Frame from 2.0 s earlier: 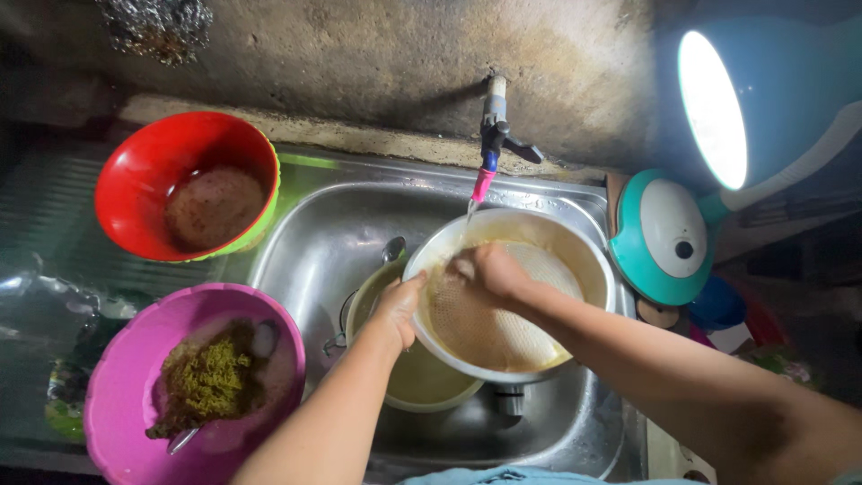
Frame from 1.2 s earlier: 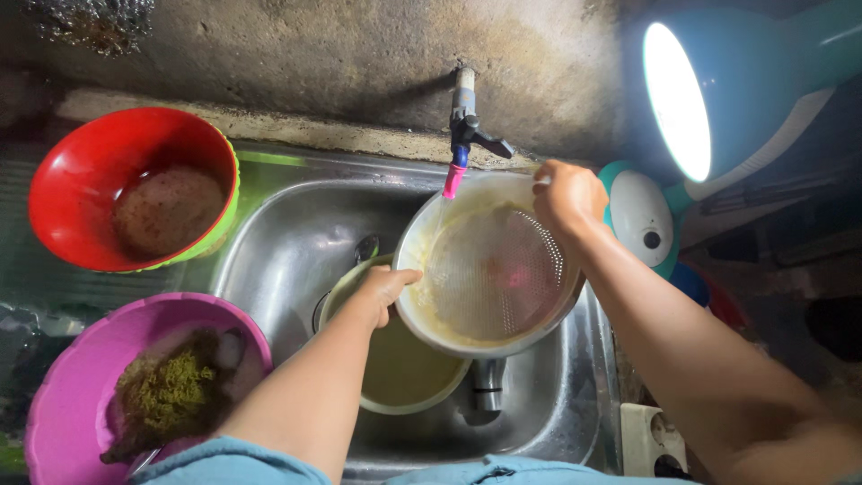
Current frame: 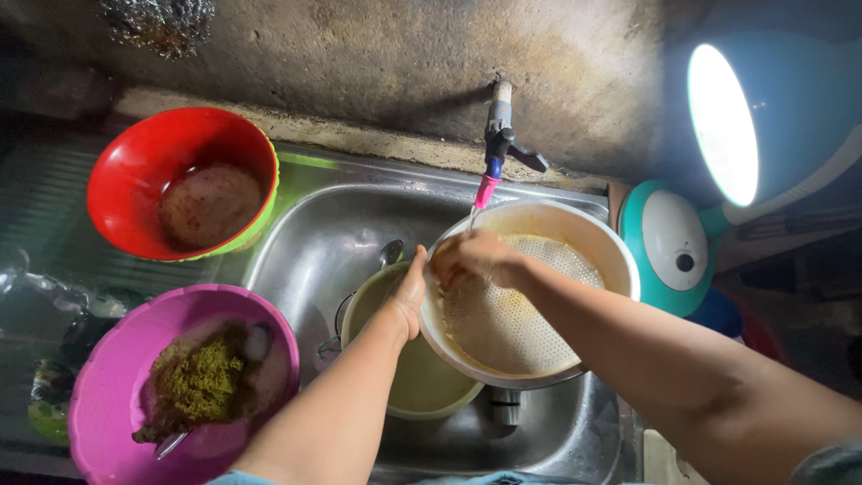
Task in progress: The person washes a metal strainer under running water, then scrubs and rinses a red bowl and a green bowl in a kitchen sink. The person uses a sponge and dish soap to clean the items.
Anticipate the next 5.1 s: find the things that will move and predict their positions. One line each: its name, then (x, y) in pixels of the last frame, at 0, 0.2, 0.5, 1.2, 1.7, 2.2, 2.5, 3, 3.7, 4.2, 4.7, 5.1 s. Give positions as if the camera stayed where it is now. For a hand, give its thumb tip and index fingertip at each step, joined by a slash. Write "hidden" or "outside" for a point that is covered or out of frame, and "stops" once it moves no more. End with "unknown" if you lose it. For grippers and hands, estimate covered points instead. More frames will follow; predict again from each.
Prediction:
round metal strainer: (528, 292) (526, 294) (522, 295) (482, 290) (451, 275) (445, 244) (443, 238) (436, 240) (499, 265) (522, 219) (524, 236) (509, 251)
left hand: (421, 247)/(444, 272) (419, 249)/(449, 269) (415, 247)/(424, 266) (403, 235)/(407, 241) (394, 221)/(384, 231) (402, 208)/(387, 219) (400, 208)/(386, 221) (390, 214)/(378, 227) (425, 279)/(420, 281) (470, 265)/(471, 255) (447, 245)/(470, 247) (430, 252)/(458, 249)
right hand: (444, 267)/(438, 266) (443, 264)/(435, 262) (429, 265)/(427, 267) (466, 214)/(458, 219) (481, 247)/(480, 247) (464, 313)/(461, 303) (457, 299)/(447, 292) (483, 278)/(478, 269) (576, 236)/(568, 214) (600, 245)/(634, 211) (470, 240)/(484, 198) (464, 244)/(482, 202)

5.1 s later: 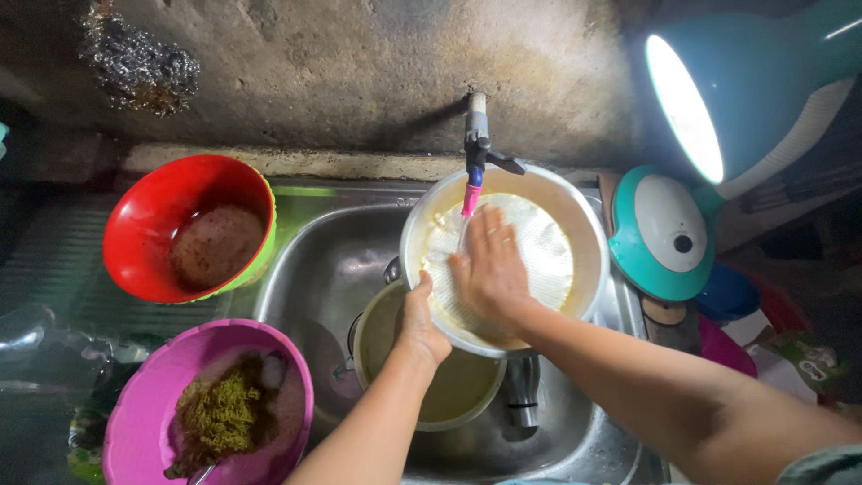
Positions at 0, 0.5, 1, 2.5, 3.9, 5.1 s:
round metal strainer: (504, 259) (427, 272) (404, 301) (454, 301) (554, 358) (852, 391)
left hand: (425, 268)/(454, 262) (360, 279)/(381, 272) (422, 253)/(386, 230) (371, 259)/(364, 271) (487, 304)/(471, 305) (826, 337)/(783, 315)
right hand: (455, 258)/(469, 215) (419, 355)/(405, 344) (478, 238)/(462, 245) (533, 246)/(514, 259) (647, 317)/(627, 310) outside

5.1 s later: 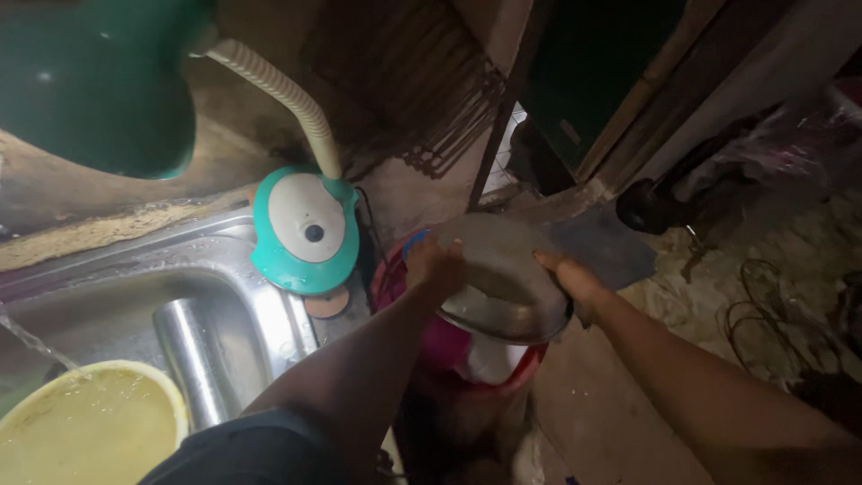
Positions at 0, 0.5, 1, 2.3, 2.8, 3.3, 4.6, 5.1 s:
round metal strainer: (496, 278) (481, 276) (472, 269) (465, 250) stops
left hand: (457, 245)/(435, 240) (442, 251)/(425, 249) (440, 248)/(419, 250) (423, 271)/(399, 250) (146, 470)/(41, 444) outside outside outside
right hand: (539, 252)/(533, 266) (515, 255)/(530, 252) (499, 242)/(504, 250) (426, 268)/(440, 234) (169, 456)/(172, 368) outside (65, 322)/(63, 332) (75, 325)/(74, 330)

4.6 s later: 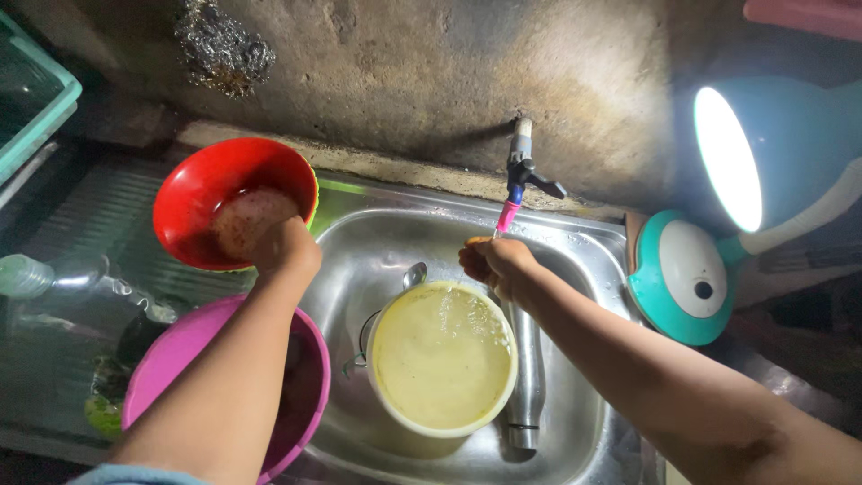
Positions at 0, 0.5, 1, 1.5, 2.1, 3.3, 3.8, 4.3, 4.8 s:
red plastic bowl: (234, 203) (220, 189) (188, 172) (377, 241) (459, 303) (460, 290) (465, 302) (477, 301) (472, 299)
left hand: (303, 241)/(300, 232) (268, 209)/(272, 199) (229, 190)/(230, 190) (388, 310)/(402, 304) (428, 298)/(386, 283) (419, 300)/(427, 294) stops
right hand: (474, 240)/(465, 245) (470, 245)/(464, 247) (467, 247)/(463, 251) (487, 219)/(463, 245) (515, 304)/(511, 294) (472, 303)/(484, 314) (469, 304)/(467, 293) (470, 296)/(468, 291) (460, 309)/(455, 305)

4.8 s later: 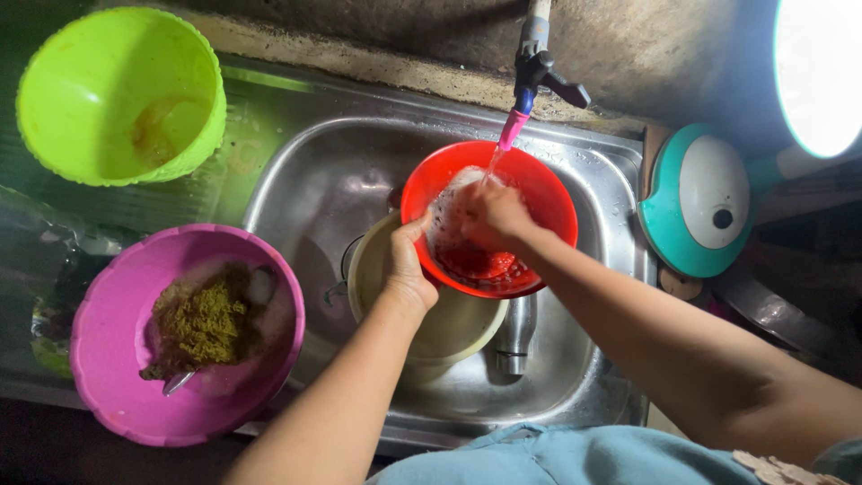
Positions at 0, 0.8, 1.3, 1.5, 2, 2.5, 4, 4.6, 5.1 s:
red plastic bowl: (489, 218) (474, 215) (453, 211) (434, 199) (472, 214) (488, 223) (474, 186) (468, 194) (478, 165)
left hand: (426, 211)/(439, 205) (413, 212)/(434, 205) (370, 181)/(397, 194) (399, 167)/(369, 164) (529, 242)/(522, 177) (538, 240)/(532, 172) (542, 191)/(541, 162) (417, 121)/(421, 147) (436, 99)/(423, 93)
right hand: (469, 227)/(463, 222) (447, 296)/(451, 289) (464, 243)/(456, 231) (465, 197)/(455, 190) (539, 203)/(513, 198) (552, 224)/(533, 218) (554, 172)/(518, 172) (550, 178)/(533, 183) (536, 201)/(539, 181)

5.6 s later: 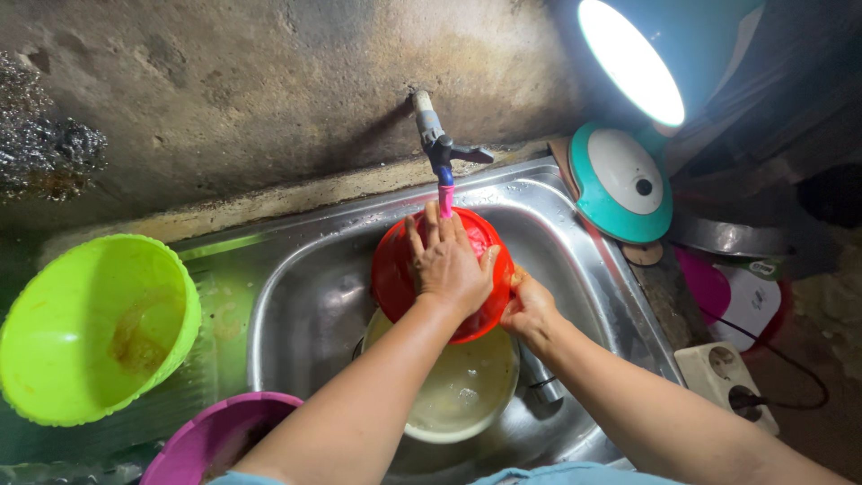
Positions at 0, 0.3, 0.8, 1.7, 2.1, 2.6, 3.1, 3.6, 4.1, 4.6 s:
red plastic bowl: (442, 273) (442, 300) (464, 312) (471, 285) (470, 290) (464, 288) (451, 289) (437, 283) (434, 288) (437, 318)
left hand: (493, 247)/(449, 208) (497, 251)/(467, 230) (472, 246)/(449, 246) (417, 247)/(432, 249) (416, 246)/(431, 243) (405, 249)/(417, 242) (419, 297)/(422, 286) (452, 302)/(457, 294) (435, 311)/(443, 297) (442, 361)/(449, 358)
right hand: (504, 267)/(495, 255) (506, 270)/(495, 261) (505, 260)/(492, 249) (527, 184)/(514, 190) (493, 163)/(490, 153) (507, 179)/(509, 195) (486, 240)/(480, 254) (491, 260)/(485, 248) (476, 291)/(484, 260) (489, 341)/(494, 302)

